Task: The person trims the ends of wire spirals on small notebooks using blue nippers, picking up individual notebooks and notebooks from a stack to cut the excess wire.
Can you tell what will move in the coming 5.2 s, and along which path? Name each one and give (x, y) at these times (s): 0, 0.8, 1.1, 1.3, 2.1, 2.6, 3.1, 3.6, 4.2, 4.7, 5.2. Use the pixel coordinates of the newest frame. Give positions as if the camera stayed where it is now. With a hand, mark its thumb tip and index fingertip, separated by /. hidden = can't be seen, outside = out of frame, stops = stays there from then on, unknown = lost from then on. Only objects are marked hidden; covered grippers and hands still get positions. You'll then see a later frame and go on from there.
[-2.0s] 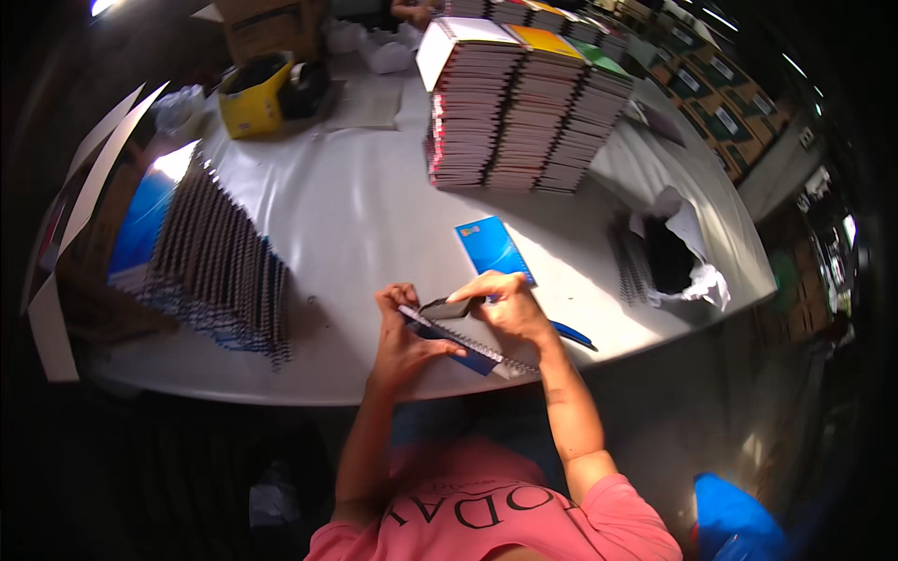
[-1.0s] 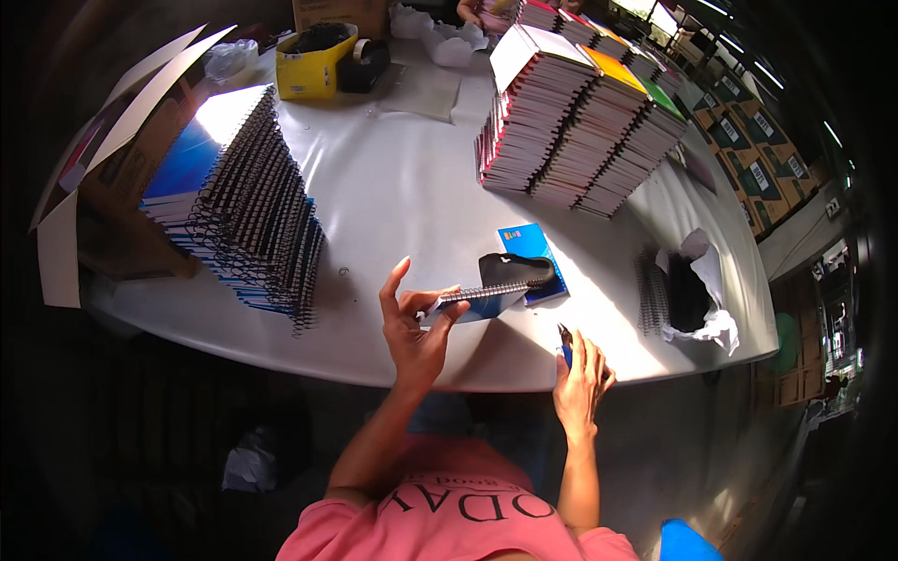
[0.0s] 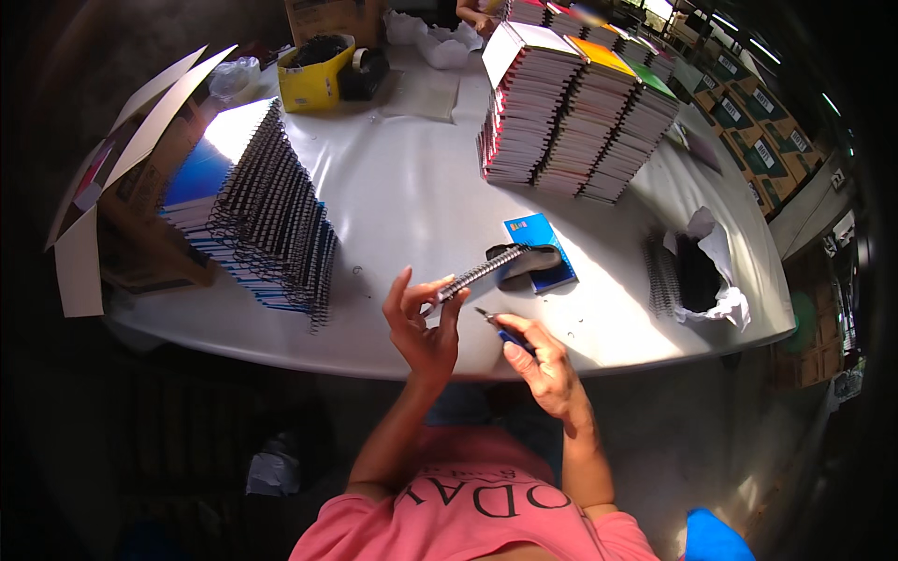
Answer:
small blue spiral notebook: (474, 276) (364, 240) (211, 126) (213, 157) stops
small blue spiral notebook: (540, 250) hidden hidden hidden (534, 255) (566, 219) (527, 273) (475, 337) (476, 331) stops
blue-handled nippers: (507, 332) (549, 330) stops
black wire spiral: hidden hidden hidden hidden hidden hidden hidden hidden hidden (671, 259) (569, 327)
left hand: (460, 293)/(411, 270) (264, 333)/(243, 290) (150, 220)/(143, 197) (183, 204)/(175, 183) (510, 298)/(508, 250) (505, 299)/(504, 259) (468, 353)/(477, 297) (460, 343)/(469, 306) (525, 335)/(498, 320) (521, 336)/(488, 319) (515, 336)/(486, 316)
right hand: (509, 347)/(505, 318) (470, 188)/(486, 126) (257, 57)/(259, 49) (257, 103)/(268, 88) (527, 246)/(553, 232) (558, 202)/(575, 174) (469, 335)/(464, 321) (507, 352)/(513, 328) (654, 265)/(664, 248) (677, 249)/(677, 240) (545, 329)/(544, 314)

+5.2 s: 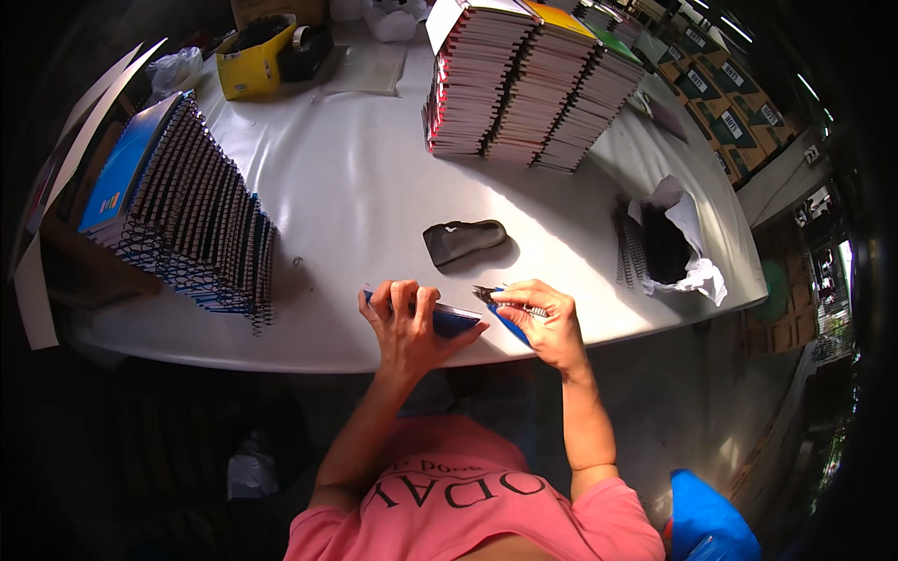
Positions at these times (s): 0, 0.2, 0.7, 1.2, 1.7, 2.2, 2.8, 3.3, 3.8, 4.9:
small blue spiral notebook: (425, 313) (422, 311) (433, 307) (433, 310) (438, 315) (429, 312) (427, 303) (449, 306) (433, 290) (406, 277)
blue-handled nippers: (505, 307) (505, 307) (505, 307) (505, 307) (505, 307) (505, 307) (505, 307) (505, 307) (513, 313) (485, 326)
dark grey rubber pad: (463, 241) (463, 241) (463, 241) (463, 241) (523, 318) (474, 293) (459, 301) (428, 285) (482, 241) (482, 241)
black wire spiral: (525, 309) (508, 318) (512, 319) (520, 315) (513, 331) (516, 332) (457, 316) (465, 307) (437, 278) (404, 257)
left hand: (468, 320)/(434, 302) (471, 318)/(438, 300) (473, 318)/(449, 285) (459, 321)/(438, 293) (468, 328)/(430, 309) (464, 328)/(430, 309) (463, 322)/(402, 273) (463, 311)/(403, 275) (420, 294)/(347, 248) (387, 281)/(314, 254)
right hand: (500, 313)/(497, 296) (491, 320)/(485, 307) (487, 325)/(479, 297) (498, 272)/(488, 247) (513, 308)/(510, 290) (504, 310)/(478, 302) (492, 309)/(468, 301) (467, 280)/(436, 269) (517, 336)/(528, 298) (483, 347)/(489, 306)

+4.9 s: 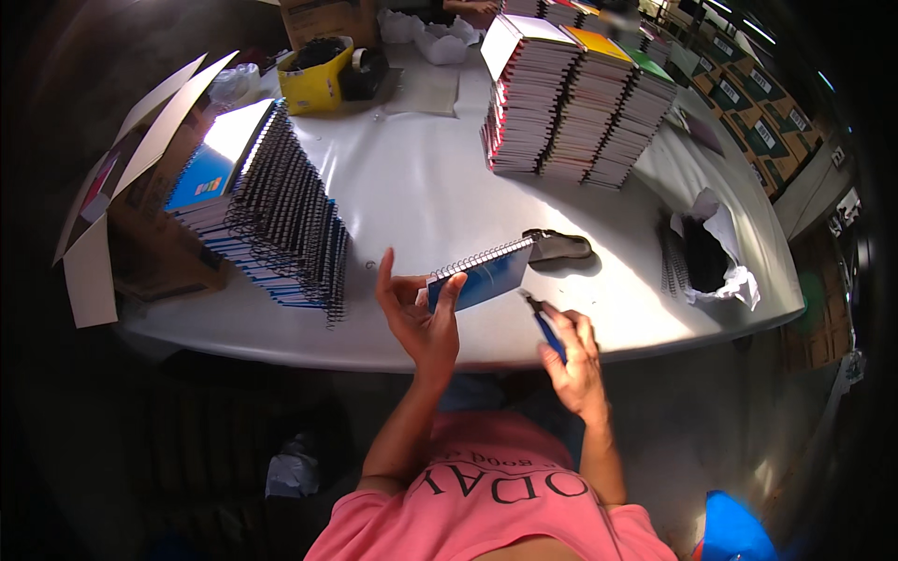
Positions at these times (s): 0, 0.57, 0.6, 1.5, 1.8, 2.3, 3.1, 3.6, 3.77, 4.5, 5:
small blue spiral notebook: (478, 276) (457, 237) (444, 219) (219, 147) (229, 154) (255, 150) (247, 150) (244, 167) (246, 189) (234, 195) (235, 215)
blue-handled nippers: (546, 325) (579, 310) stops
black wire spiral: (478, 258) (433, 203) (411, 186) hidden hidden hidden hidden hidden hidden hidden hidden
stack of blue spiral notebooks: (267, 213) (267, 213) (267, 213) (267, 213) (267, 213) (267, 213) (275, 205) (272, 225) (277, 242) (293, 258) (284, 281)
left hand: (462, 280)/(398, 251) (351, 299)/(307, 265) (317, 296)/(260, 267) (200, 191)/(179, 167) (193, 201)/(175, 176) (185, 285)/(211, 235) (231, 284)/(270, 247) (235, 290)/(258, 261) (253, 305)/(262, 277) (262, 336)/(272, 309) (286, 333)/(270, 327)
right hand: (543, 346)/(549, 308) (516, 197)/(531, 140) (508, 162)/(524, 107) (302, 2)/(288, 7) (284, 52)/(266, 85) (374, 136)/(358, 136) (352, 187)/(329, 217) (364, 210)/(347, 221) (383, 238)/(363, 239) (447, 264)/(456, 230) (381, 338)/(383, 278)

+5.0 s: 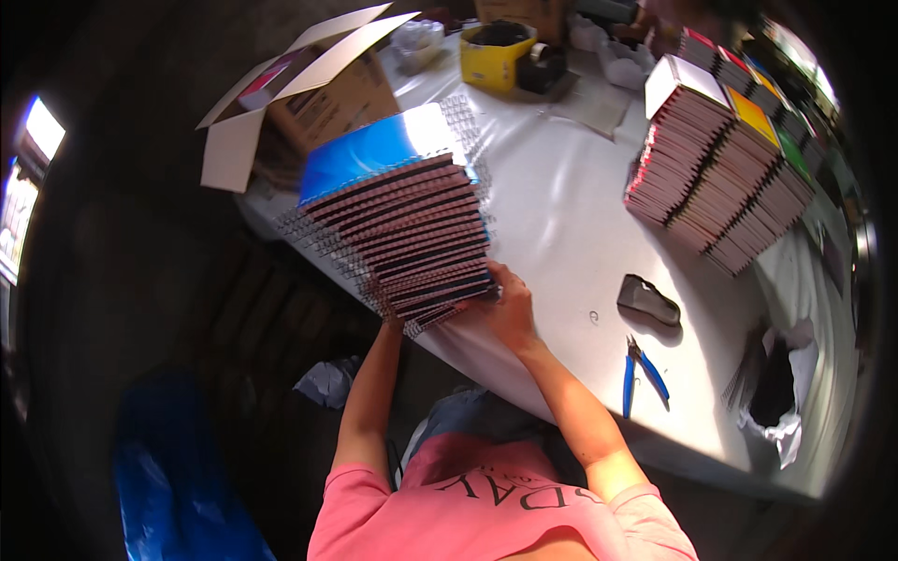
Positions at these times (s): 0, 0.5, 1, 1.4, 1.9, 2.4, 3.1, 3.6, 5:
small blue spiral notebook: (379, 150) (422, 124) (426, 133) (428, 128) (390, 136) (368, 130) (397, 142) (397, 142) hidden
blue-handled nippers: (640, 367) (640, 367) (640, 367) (640, 367) (640, 367) (640, 367) (638, 357) (490, 369) (441, 348)
stack of blue spiral notebooks: (401, 220) (432, 211) (429, 220) (425, 217) (409, 215) (408, 209) (408, 234) stops
left hand: (386, 266)/(375, 255) (415, 264)/(400, 239) (388, 242)/(413, 237) (402, 248)/(425, 249) (387, 273)/(385, 239) (372, 234)/(401, 226) (392, 326)/(383, 295) (417, 323)/(418, 320) (417, 328)/(417, 325)
right hand: (460, 304)/(487, 255) (477, 288)/(492, 248) (455, 307)/(499, 258) (451, 309)/(505, 258) (448, 310)/(492, 251) (435, 321)/(501, 245) (599, 371)/(647, 339) (500, 378)/(520, 351) (444, 364)/(462, 336)

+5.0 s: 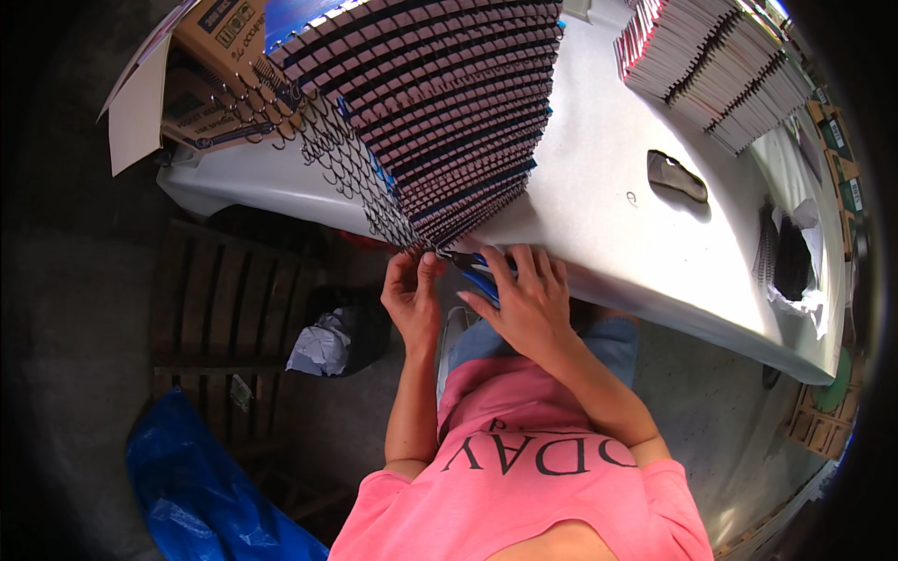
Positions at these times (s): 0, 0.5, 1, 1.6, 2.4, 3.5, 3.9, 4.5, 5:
left hand: (429, 254)/(426, 250) (428, 257)/(424, 249) (426, 256)/(421, 248) (425, 260)/(425, 253) (420, 260)/(421, 248) (417, 253)/(416, 239) (416, 255)/(415, 240) (413, 254)/(414, 242) (411, 251)/(408, 236)
right hand: (476, 289)/(490, 250) (486, 284)/(496, 249) (481, 282)/(487, 251) (471, 281)/(480, 244) (471, 275)/(477, 239) (470, 267)/(479, 232) (478, 267)/(485, 231) (469, 269)/(473, 236) (468, 268)/(478, 230)

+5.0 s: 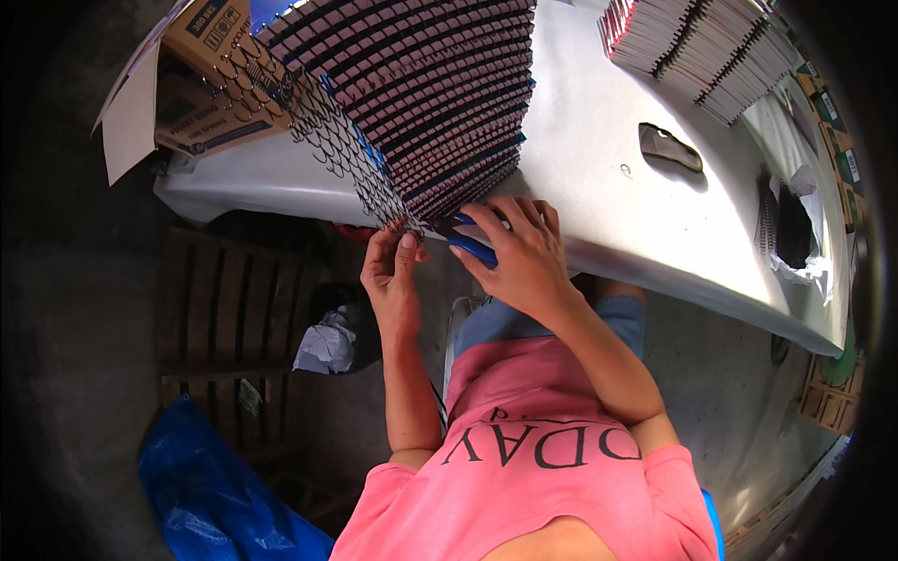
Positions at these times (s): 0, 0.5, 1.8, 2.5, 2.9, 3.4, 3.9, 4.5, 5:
blue-handled nippers: (466, 238) (458, 237) (459, 233) (467, 229) (457, 230) (464, 231) (457, 228) (456, 217) (465, 219)
left hand: (407, 235)/(404, 220) (403, 231)/(403, 222) (398, 238)/(397, 222) (354, 241)/(376, 222) (387, 215)/(392, 207) (398, 214)/(393, 204) (400, 219)/(396, 209) (377, 206)/(377, 189) (383, 199)/(379, 187)
right hand: (466, 248)/(473, 209) (466, 253)/(466, 220) (467, 238)/(459, 209) (458, 246)/(469, 199) (445, 246)/(461, 203) (456, 244)/(468, 205) (450, 240)/(460, 203) (456, 230)/(464, 187) (472, 234)/(473, 194)

